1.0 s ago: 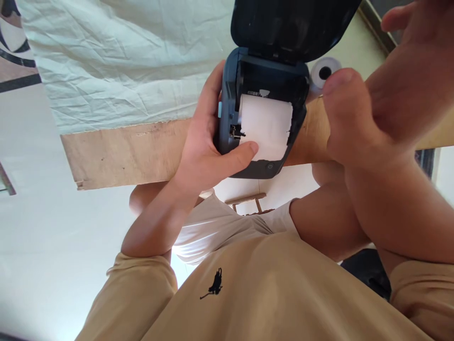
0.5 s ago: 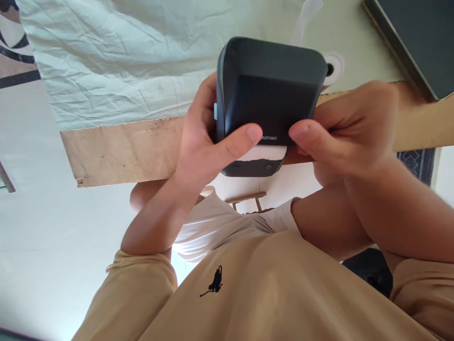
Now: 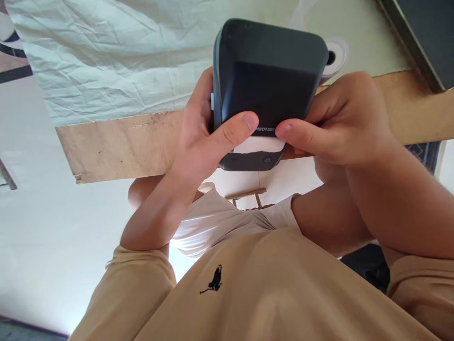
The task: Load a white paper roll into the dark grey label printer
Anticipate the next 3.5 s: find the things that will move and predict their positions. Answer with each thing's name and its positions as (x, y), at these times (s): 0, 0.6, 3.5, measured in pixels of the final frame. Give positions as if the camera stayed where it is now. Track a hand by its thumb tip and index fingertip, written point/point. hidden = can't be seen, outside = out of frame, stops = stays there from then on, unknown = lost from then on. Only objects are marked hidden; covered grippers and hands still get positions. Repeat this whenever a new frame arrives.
dark grey label printer: (266, 95) (260, 77) (254, 85)
white paper roll with narrow core: (335, 57) (335, 57) (322, 65)
left hand: (264, 115)/(253, 85) (207, 50)/(245, 66) (229, 73)/(240, 65)
right hand: (272, 131)/(303, 153) (288, 108)/(322, 138) (310, 102)/(315, 50)

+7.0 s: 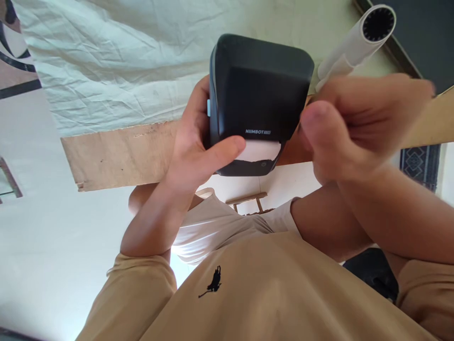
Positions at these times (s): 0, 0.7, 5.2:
left hand: (248, 138)/(239, 86) (222, 76)/(237, 88) (242, 103)/(245, 75)
right hand: (280, 107)/(310, 150) (271, 116)/(299, 148) unknown

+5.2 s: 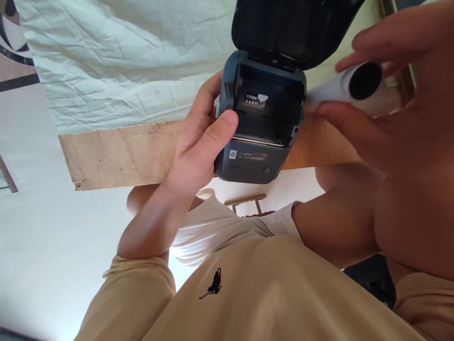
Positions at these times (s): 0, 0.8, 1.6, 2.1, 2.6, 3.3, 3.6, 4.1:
dark grey label printer: (262, 114) (263, 113) (262, 115) (251, 127) (251, 132) (257, 109) (260, 115) (262, 118)
white paper roll with wide core: hidden (331, 95) (327, 89) (298, 101) (265, 114) (254, 124) (263, 131) hidden
left hand: (249, 109)/(252, 79) (245, 107)/(251, 78) (251, 106)/(253, 79) (232, 122)/(245, 86) (239, 125)/(259, 85) (251, 144)/(231, 56) (252, 151)/(238, 57) (251, 147)/(243, 64)

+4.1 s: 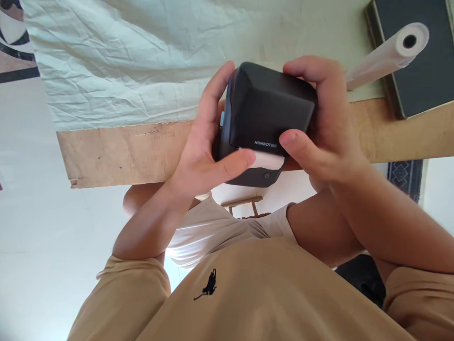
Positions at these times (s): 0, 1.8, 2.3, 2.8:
dark grey label printer: (264, 121) (254, 115) (258, 113) (265, 118)
right hand: (283, 150)/(280, 77) (271, 151)/(265, 67) (276, 170)/(297, 68) (283, 113)/(276, 112)

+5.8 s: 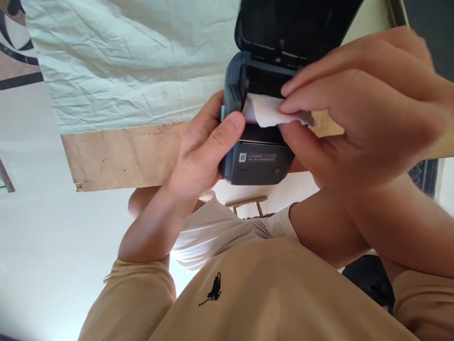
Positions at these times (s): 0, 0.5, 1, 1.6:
dark grey label printer: (262, 123) (266, 116) (273, 116) (269, 115)
white paper roll with narrow core: (275, 110) (269, 135) hidden hidden
left hand: (257, 106)/(264, 107) (256, 153)/(230, 64) unknown

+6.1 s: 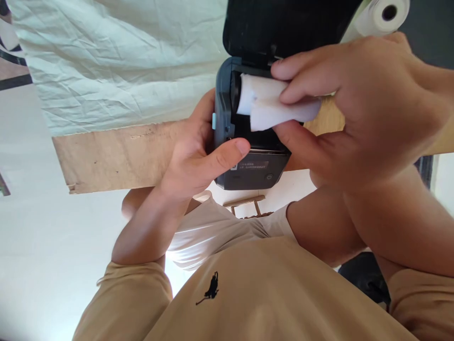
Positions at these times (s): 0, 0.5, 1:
dark grey label printer: (255, 128) (255, 118) (261, 120)
white paper roll with wide core: (275, 100) (258, 137) hidden
left hand: (226, 128)/(243, 95) (247, 146)/(243, 70) (251, 149)/(247, 93)

